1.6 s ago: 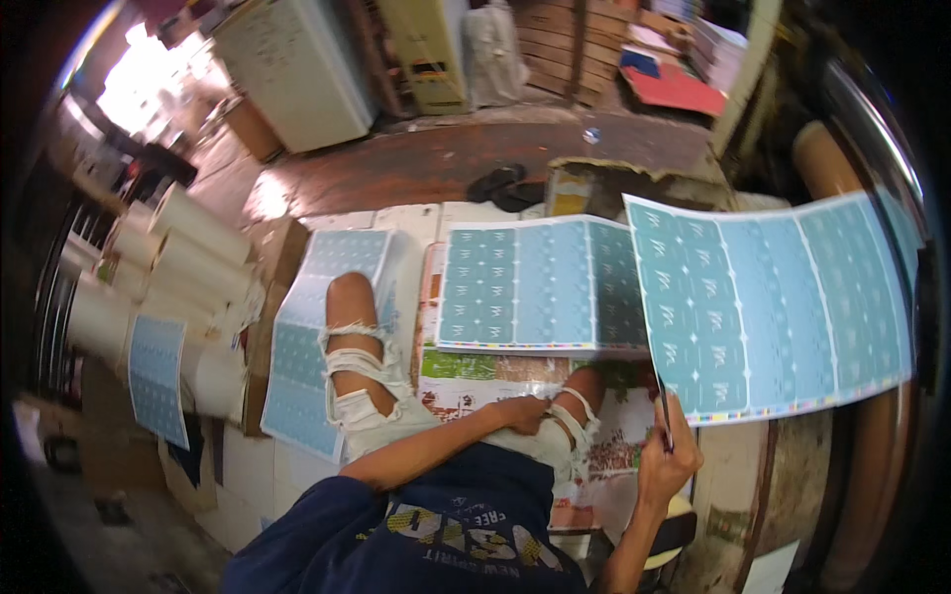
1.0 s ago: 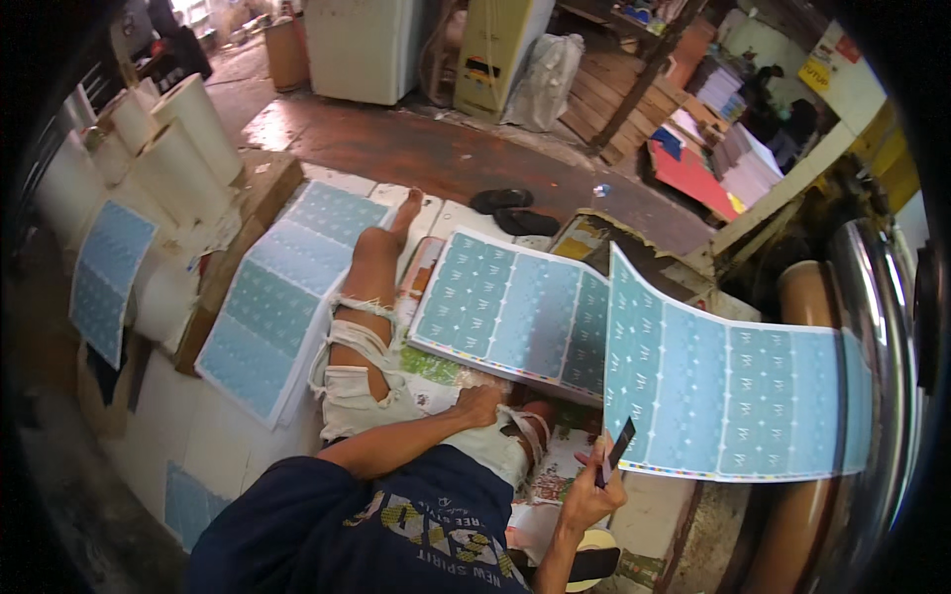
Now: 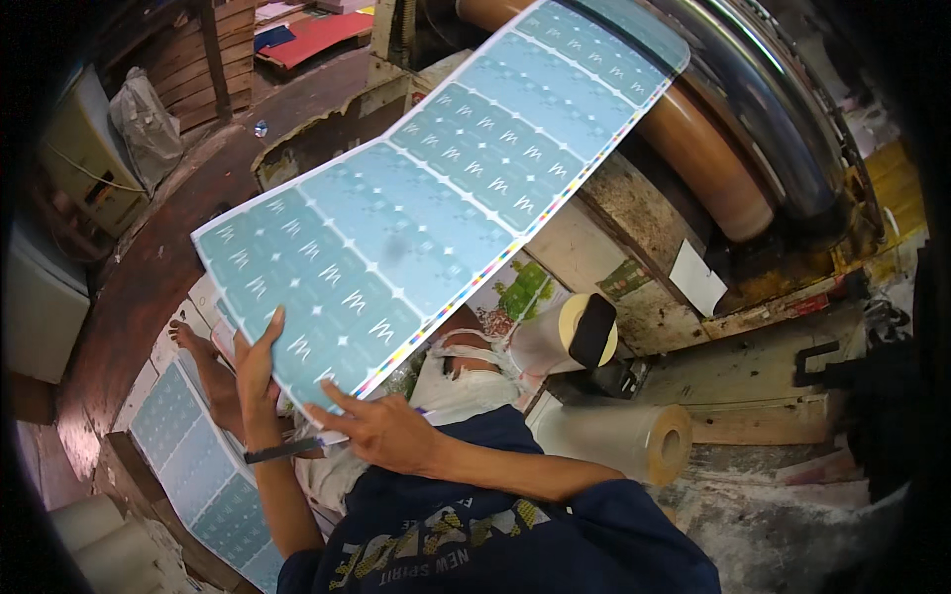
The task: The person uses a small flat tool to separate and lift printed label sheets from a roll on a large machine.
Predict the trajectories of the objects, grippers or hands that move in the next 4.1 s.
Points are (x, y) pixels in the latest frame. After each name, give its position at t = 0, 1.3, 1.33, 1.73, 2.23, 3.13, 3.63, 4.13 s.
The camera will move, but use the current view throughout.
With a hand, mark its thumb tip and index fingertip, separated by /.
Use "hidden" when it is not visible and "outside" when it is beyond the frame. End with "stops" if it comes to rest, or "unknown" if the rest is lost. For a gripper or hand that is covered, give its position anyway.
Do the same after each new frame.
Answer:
purple-handled flat knife: (305, 444) (620, 156) (622, 153) (652, 121) (652, 138) (616, 157) (709, 221) (708, 229)
teal and blue label sheet: (438, 200) (438, 230) (436, 229) (415, 226) (432, 187) (531, 44) stops
teal and blue label sheet: (602, 48) (606, 60) (607, 58) (625, 53) (622, 52) (621, 58) (568, 91) (541, 110)
left hand: (279, 310)/(274, 301) (270, 407)/(254, 405) (271, 409)/(255, 406) (263, 408)/(245, 409) (318, 277)/(290, 275) (518, 168)/(475, 171) (487, 154)/(462, 155) (434, 176)/(414, 182)
right hand: (355, 439)/(313, 404) (638, 149)/(630, 129) (640, 148)/(631, 129) (653, 127)/(645, 110) (662, 146)/(648, 118) (640, 171)/(620, 135) (688, 209)/(686, 218) (688, 220)/(690, 229)

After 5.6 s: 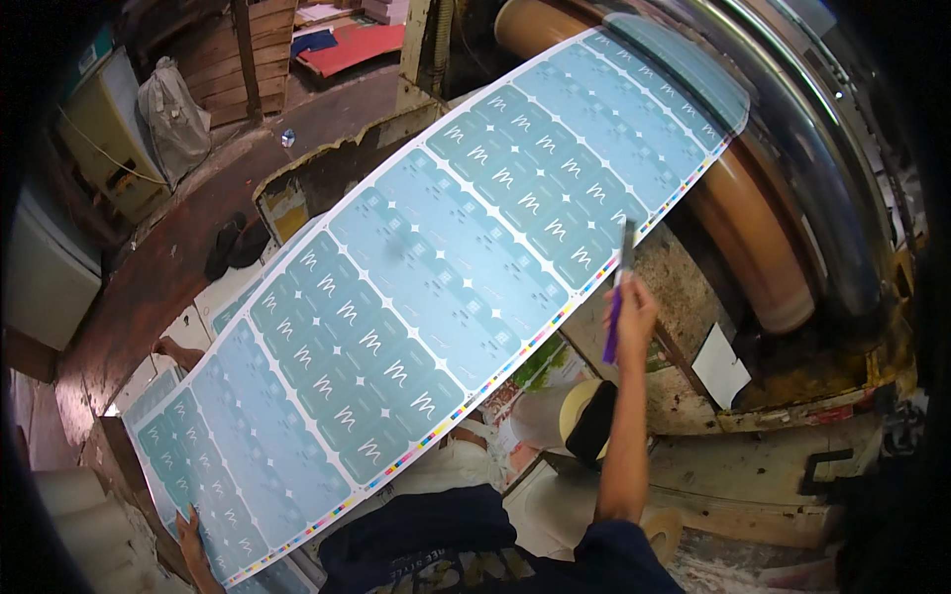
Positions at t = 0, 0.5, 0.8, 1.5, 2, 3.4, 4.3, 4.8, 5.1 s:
purple-handled flat knife: (620, 290) (568, 312) (608, 299) (336, 526) (337, 517) (507, 383) (443, 414) (399, 496) (395, 501)
teal and blue label sheet: (305, 408) (342, 382) (335, 393) (224, 414) (229, 423) (142, 475) (142, 475) hidden hidden
teal and blue label sheet: (594, 141) (598, 145) (577, 180) (210, 505) (244, 495) (283, 432) (262, 408) (254, 382) (249, 376)
teal and blue label sheet: hidden hidden hidden hidden hidden (491, 247) (413, 292) (337, 353) (362, 344)
left hand: (189, 512)/(185, 502) (186, 523)/(181, 512) (189, 524)/(186, 513) (198, 424)/(179, 417) (255, 455)/(226, 433) (199, 528)/(192, 514) (187, 502)/(180, 492) (197, 438)/(191, 429) (245, 464)/(199, 433)
right hand: (625, 277)/(612, 281) (597, 307)/(601, 273) (608, 308)/(597, 283) (348, 528)/(323, 509) (348, 522)/(327, 502) (494, 395)/(502, 384) (450, 422)/(429, 396) (404, 494)/(369, 468) (404, 505)/(369, 475)

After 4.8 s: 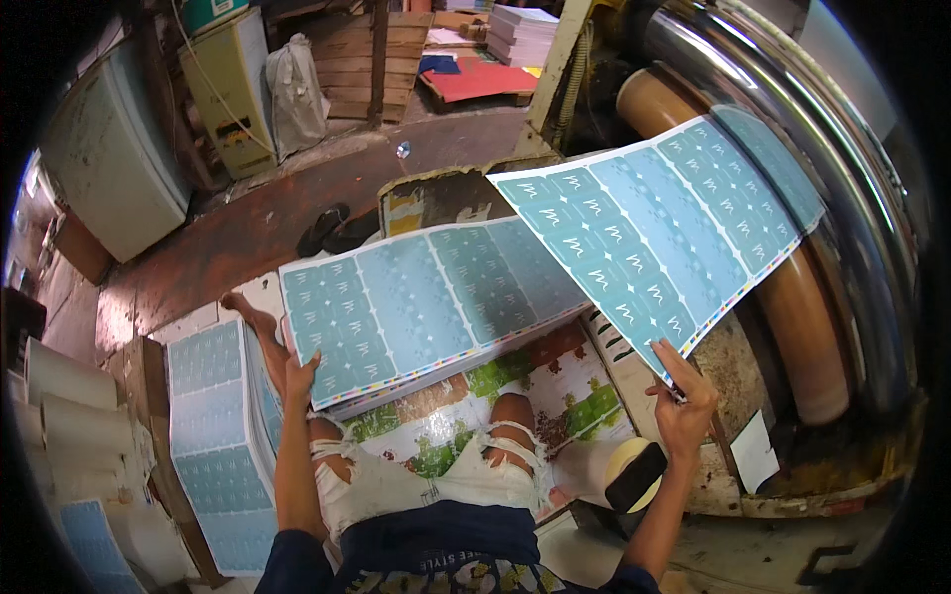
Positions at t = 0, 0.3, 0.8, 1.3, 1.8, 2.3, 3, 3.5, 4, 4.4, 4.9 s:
purple-handled flat knife: (667, 383) (655, 394) (603, 422) hidden hidden hidden (693, 340) (732, 294) (655, 358) (639, 402) (589, 429)
teal and blue label sheet: (443, 304) (441, 296) (482, 286) (482, 286) (482, 286) (482, 286) (482, 286) hidden hidden hidden hidden
teal and blue label sheet: (669, 238) (682, 239) (676, 246) (666, 272) (569, 317) (538, 301) (471, 340) (457, 377) (420, 318) (429, 310) (427, 308)
teal and blue label sheet: hidden hidden hidden hidden hidden (747, 194) (711, 211) (731, 215) (672, 238) (659, 242) (669, 256)
left hand: (320, 352)/(311, 343) (362, 402)/(325, 348) (526, 301)/(507, 289) (355, 177)/(300, 161) (263, 267)/(221, 243) (355, 413)/(335, 383) (260, 433)/(252, 413) (255, 426)/(244, 423) (288, 381)/(283, 371) (344, 361)/(309, 339) (392, 400)/(348, 355)
right hand: (659, 391)/(661, 343) (651, 407)/(650, 358) (620, 425)/(609, 379) (586, 463)/(574, 420) (445, 481)/(446, 450) (414, 491)/(394, 450) (700, 338)/(701, 332) (723, 304)/(721, 286) (649, 365)/(650, 335) (613, 398)/(613, 382) (566, 430)/(570, 407)

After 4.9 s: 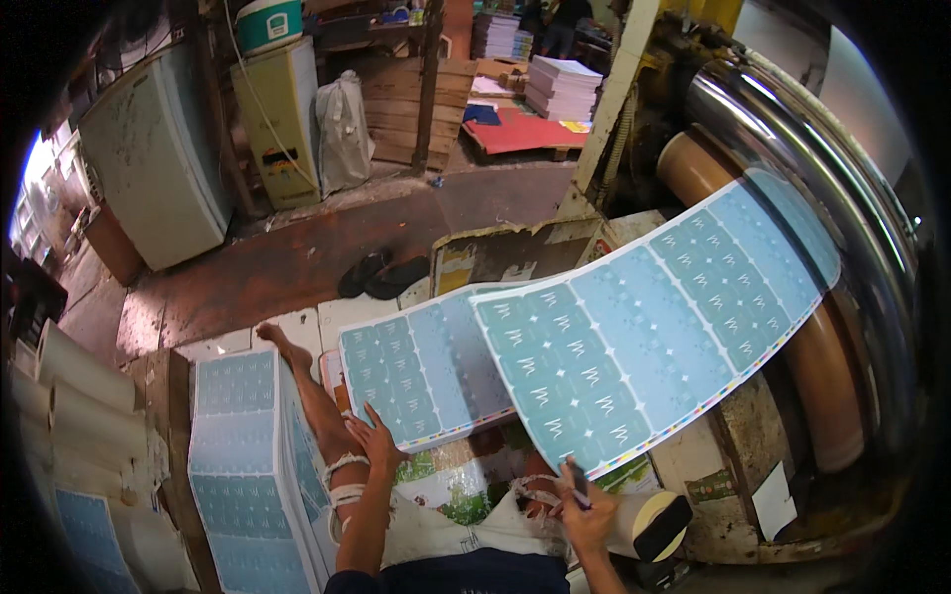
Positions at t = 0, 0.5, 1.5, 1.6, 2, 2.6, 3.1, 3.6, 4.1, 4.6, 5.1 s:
purple-handled flat knife: (580, 486) (511, 486) (760, 350) (773, 341) (745, 344) (740, 358) (672, 394) (576, 484) (522, 503) (506, 483) (784, 340)
teal and blue label sheet: (438, 364) (441, 307) (441, 307) (441, 307) (441, 307) (441, 307) hidden hidden hidden hidden hidden
teal and blue label sheet: (661, 319) (648, 311) (606, 345) (602, 346) (542, 384) (410, 401) (423, 355) (407, 376) (376, 370) stops
teal and blue label sheet: hidden hidden (791, 210) (794, 215) (749, 244) (715, 267) (650, 289) (588, 338) (583, 344) (658, 272) (635, 307)
left hand: (402, 450)/(362, 407) (501, 425)/(493, 408) (417, 459)/(407, 442) (414, 463)/(404, 447) (350, 489)/(342, 476) (283, 461)/(279, 450) (335, 406)/(321, 392) (370, 459)/(322, 415) (449, 422)/(461, 420) (454, 417)/(443, 394) (395, 426)/(387, 396)
right hand: (558, 486)/(562, 465) (519, 505)/(515, 480) (768, 338)/(761, 341) (769, 339)/(767, 341) (761, 357)/(760, 331) (715, 367)/(715, 365) (655, 412)/(656, 402) (572, 482)/(568, 461) (528, 509)/(518, 481) (521, 505)/(517, 481) (789, 334)/(784, 330)

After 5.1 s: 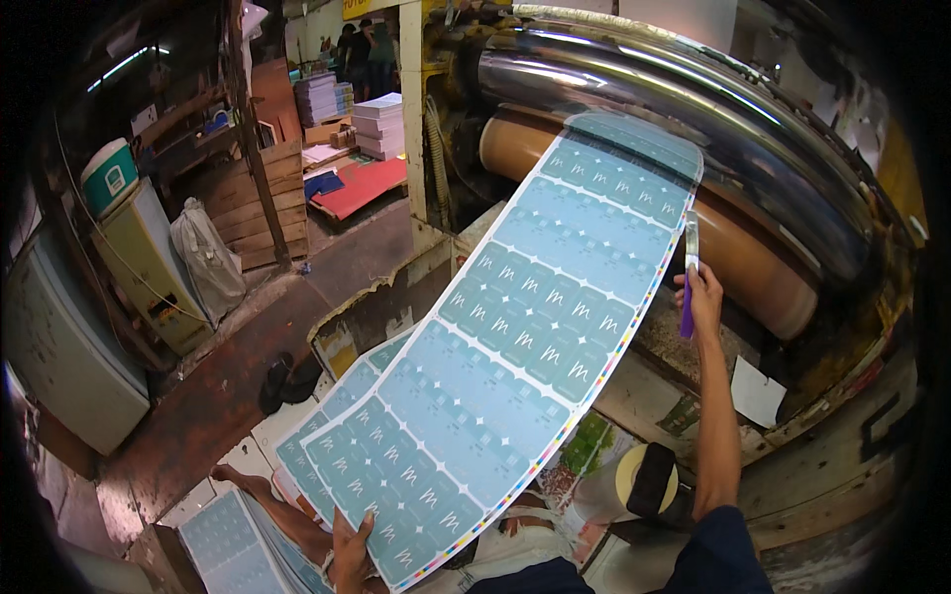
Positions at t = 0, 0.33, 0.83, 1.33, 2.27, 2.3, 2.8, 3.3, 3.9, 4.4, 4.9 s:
purple-handled flat knife: (689, 275) (659, 308) (642, 296) (669, 240) (588, 422) (588, 427) (557, 477) (543, 505) (659, 319) (691, 238) (673, 287)
teal and blue label sheet: (505, 364) (471, 398) (485, 378) (453, 403) (387, 432) stops
teal and blue label sheet: (621, 175) (613, 202) (618, 203) (630, 180) (549, 297) (544, 299) (545, 320) (543, 303) (536, 322) (538, 317) (498, 372)
teal and blue label sheet: hidden hidden hidden hidden hidden hidden hidden hidden (636, 153) (638, 154) (618, 181)
left hand: (374, 516)/(354, 493) (339, 545)/(327, 522) (325, 558)/(307, 537) (303, 563)/(282, 545) (410, 478)/(380, 447) (420, 478)/(394, 444) (465, 475)/(440, 430) (472, 453)/(488, 445) (456, 477)/(433, 466) (426, 501)/(397, 485) (374, 562)/(345, 540)
right hand: (692, 268)/(686, 266) (665, 301)/(659, 301) (667, 305)/(658, 271) (671, 259)/(661, 248) (576, 435)/(573, 410) (574, 439)/(570, 414) (559, 482)/(543, 461) (544, 504)/(530, 485) (657, 324)/(647, 320) (692, 226)/(683, 237) (675, 277)/(667, 284)

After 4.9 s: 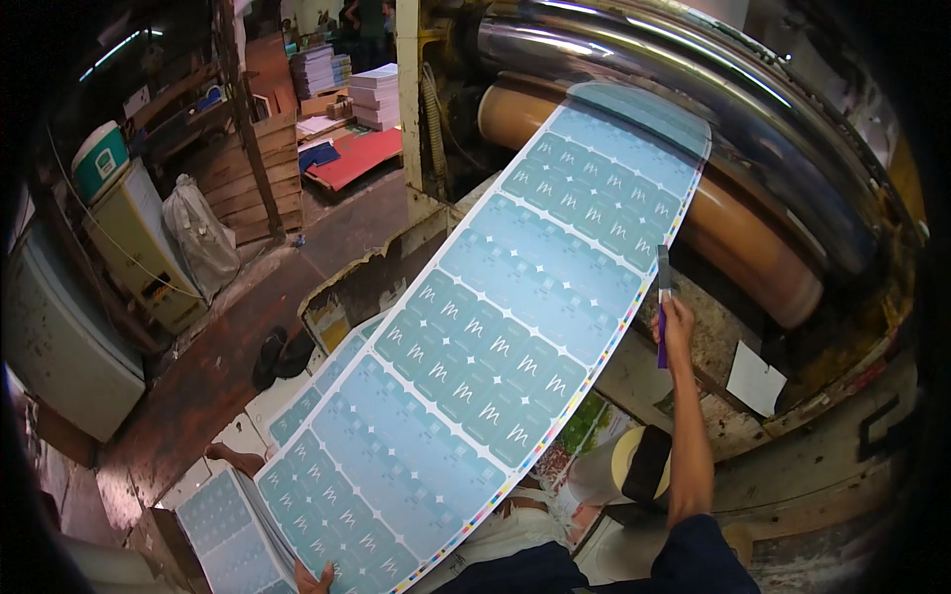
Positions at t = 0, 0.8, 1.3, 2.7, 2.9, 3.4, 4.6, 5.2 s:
purple-handled flat knife: (663, 304) (635, 297) (654, 293) (473, 522) (478, 532) (515, 436) (609, 348) (601, 345)
teal and blue label sheet: (461, 386) (464, 388) (448, 418) (327, 468) (338, 435) stops
teal and blue label sheet: (609, 175) (607, 169) (629, 164) (499, 356) (504, 358) (478, 372) (445, 431) (375, 462)
teal and blue label sheet: hidden hidden hidden hidden (602, 195) (591, 195) (584, 237) (574, 242)
left hand: (333, 566)/(309, 543) outside/(297, 587) outside (375, 510)/(319, 483) (393, 498)/(346, 481) (405, 524)/(395, 506) outside/(339, 584) outside/(295, 593)
right hand: (667, 294)/(657, 299) (658, 310)/(651, 291) (673, 290)/(655, 263) (511, 510)/(493, 489) (486, 536)/(467, 516) (527, 448)/(521, 441) (630, 342)/(613, 316) (599, 357)/(592, 340)

